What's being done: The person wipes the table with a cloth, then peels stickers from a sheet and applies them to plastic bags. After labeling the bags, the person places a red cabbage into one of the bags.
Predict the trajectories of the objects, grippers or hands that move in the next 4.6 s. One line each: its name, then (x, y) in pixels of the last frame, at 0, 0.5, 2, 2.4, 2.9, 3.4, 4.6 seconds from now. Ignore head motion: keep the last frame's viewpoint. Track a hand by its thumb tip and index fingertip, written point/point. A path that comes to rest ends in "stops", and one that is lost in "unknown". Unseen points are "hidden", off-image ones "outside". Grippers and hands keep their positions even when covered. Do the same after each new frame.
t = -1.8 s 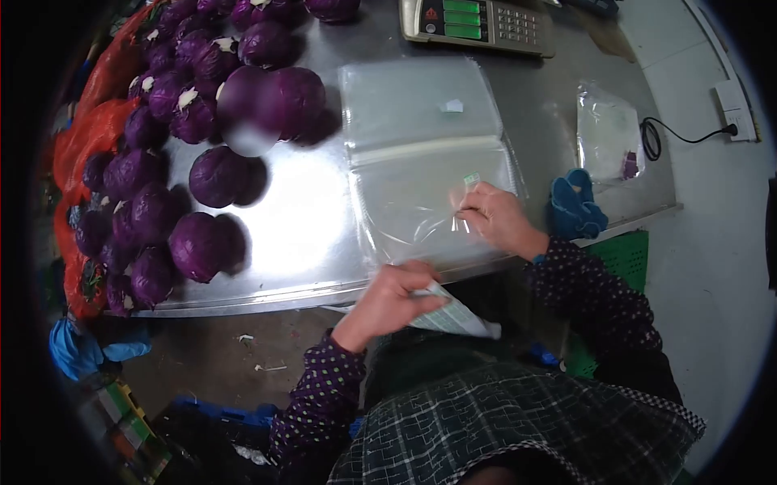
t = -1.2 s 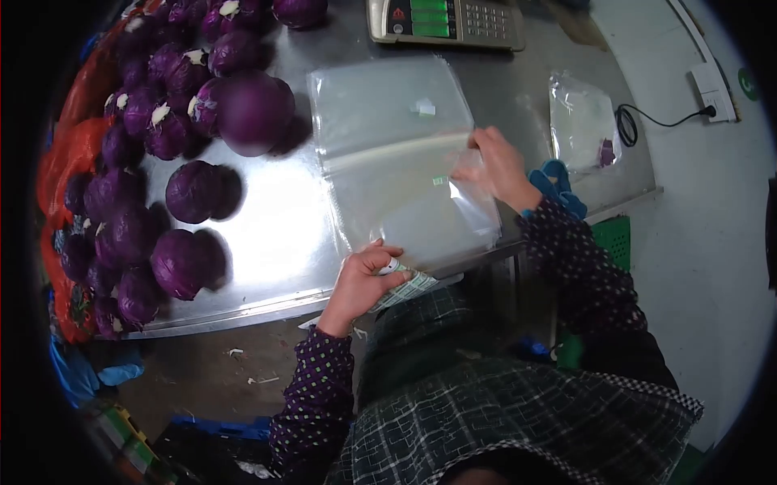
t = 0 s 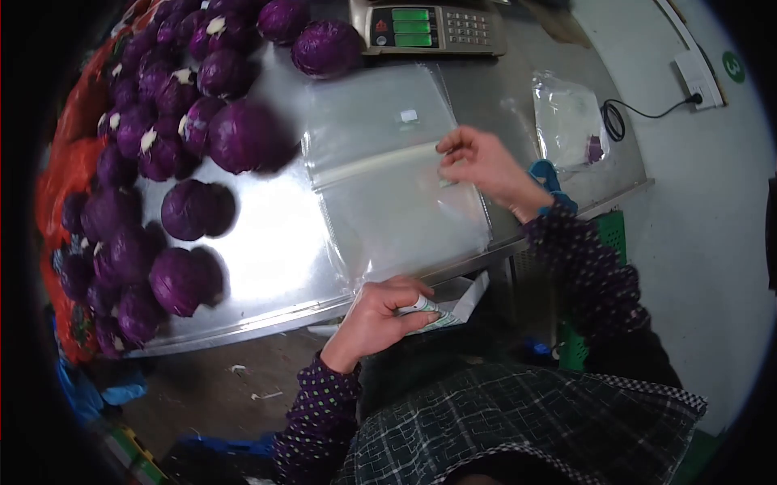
sheet of green and white stickers: (447, 308) (411, 295) (398, 297) (417, 287) (423, 287) (434, 279) (435, 298)
left hand: (423, 308)/(417, 300) (405, 289)/(402, 280) (369, 277)/(366, 279) (397, 280)/(395, 273) (403, 277)/(387, 286) (405, 250)/(397, 270) (418, 279)/(398, 291)
right hand: (445, 162)/(442, 143) (427, 225)/(431, 210) (447, 276)/(443, 254) (426, 278)/(419, 262) (423, 271)/(418, 258) (431, 259)/(431, 245) (428, 208)/(431, 208)

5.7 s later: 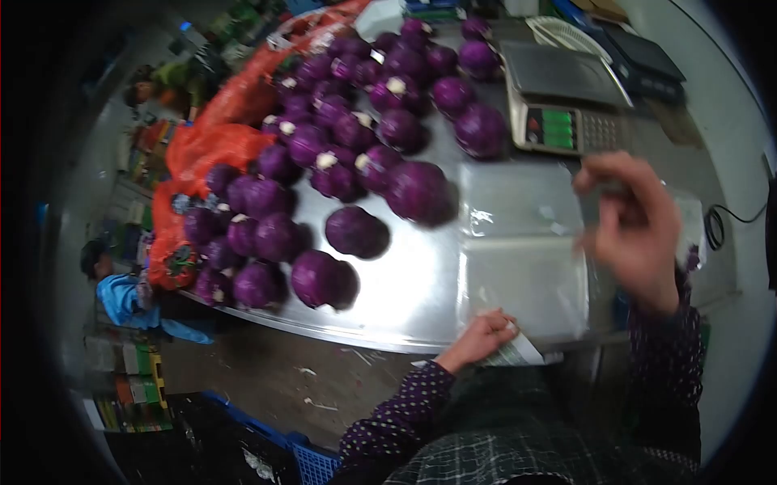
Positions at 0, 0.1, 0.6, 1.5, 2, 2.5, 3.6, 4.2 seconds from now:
sheet of green and white stickers: (516, 353) (515, 354) (522, 350) (518, 353) (532, 367) (516, 348) (526, 338) (521, 342)
clear plastic bag: (522, 285) (522, 285) (522, 285) (522, 285) (520, 287) (522, 285) (519, 211) (519, 211)
left hand: (513, 331)/(498, 338) (516, 325)/(500, 332) (512, 332)/(505, 333) (514, 331)/(494, 340) (524, 352)/(514, 357) (512, 327)/(497, 336) (509, 324)/(511, 316) (515, 331)/(509, 329)
right hand: (596, 214)/(603, 175) (635, 272)/(680, 215) unknown

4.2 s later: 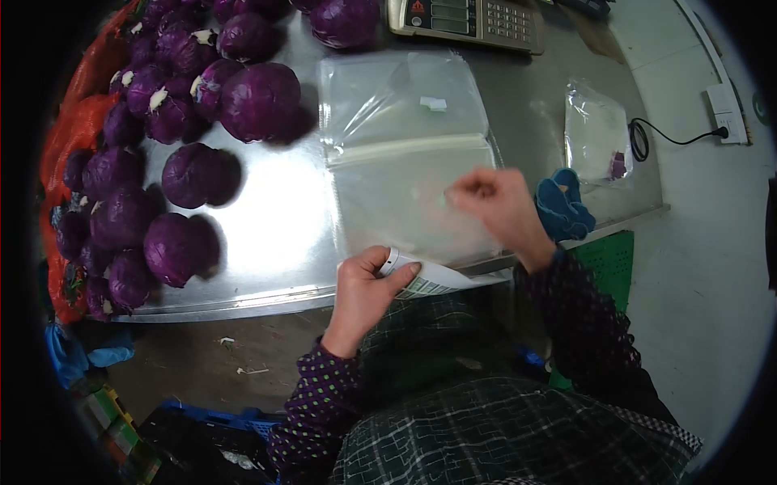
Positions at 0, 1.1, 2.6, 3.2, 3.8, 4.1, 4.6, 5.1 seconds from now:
sheet of green and white stickers: (430, 279) hidden (383, 309) (359, 312) (368, 295) (379, 296) (399, 333) (415, 290)
left hand: (418, 267)/(410, 264) (417, 263)/(413, 257) (308, 298)/(306, 283) (280, 301)/(283, 290) (268, 288)/(265, 282) (281, 281)/(279, 273) (351, 287)/(352, 278) (369, 244)/(369, 237)

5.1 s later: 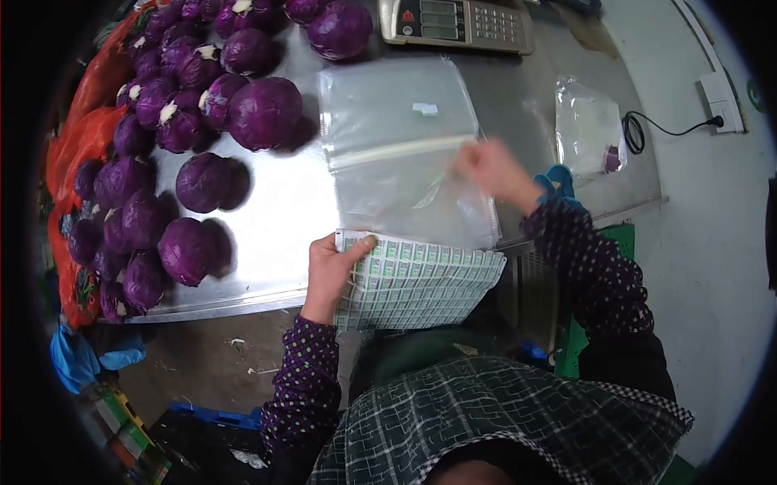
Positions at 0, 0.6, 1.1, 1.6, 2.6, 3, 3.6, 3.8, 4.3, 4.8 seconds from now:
sheet of green and white stickers: (413, 283) (405, 272) (396, 282) (421, 288) (425, 289) (420, 283) (426, 299) (410, 278) (412, 283) (425, 270)
clear plastic bag: (413, 196) (402, 107) (402, 107) hidden hidden hidden hidden hidden hidden hidden
left hand: (370, 242)/(370, 235) (332, 240)/(331, 236) (335, 243)/(336, 240) (397, 263)/(390, 251) (408, 270)/(402, 259) (409, 269)/(404, 260) (423, 294)/(423, 280) (411, 268)/(409, 258) (410, 282)/(409, 269) (378, 233)/(378, 229)
right hand: (467, 137)/(472, 148) (470, 249)/(462, 230) (455, 242)/(457, 237) (456, 185)/(474, 173) (444, 210)/(454, 191) (461, 139)/(464, 131) (430, 213)/(433, 204) (462, 150)/(464, 137) (436, 205)/(441, 193) (471, 201)/(465, 184)

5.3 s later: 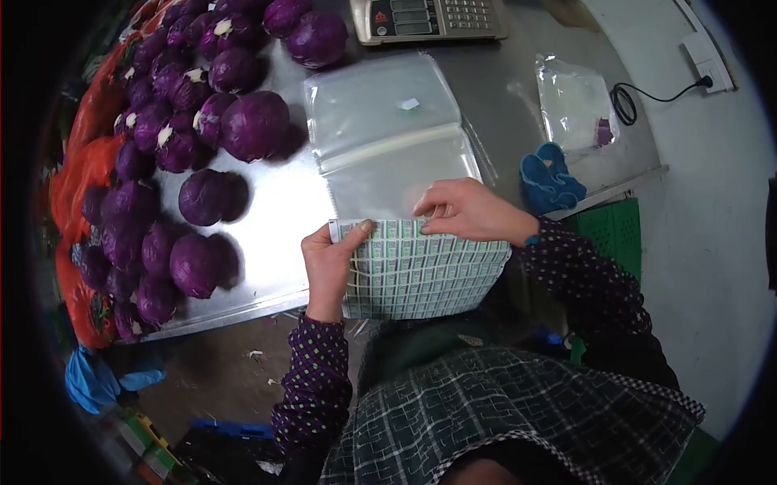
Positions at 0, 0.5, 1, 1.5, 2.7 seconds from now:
sheet of green and white stickers: (415, 269) (410, 272) (424, 286) (416, 270) (426, 278)
left hand: (366, 225)/(364, 223) (369, 233)/(368, 230) (415, 275)/(410, 266) (409, 254)/(403, 247) (418, 264)/(413, 258)
right hand: (430, 231)/(424, 213) (432, 199)/(437, 195) (422, 207)/(435, 200) (427, 163)/(439, 150) (429, 200)/(432, 187)

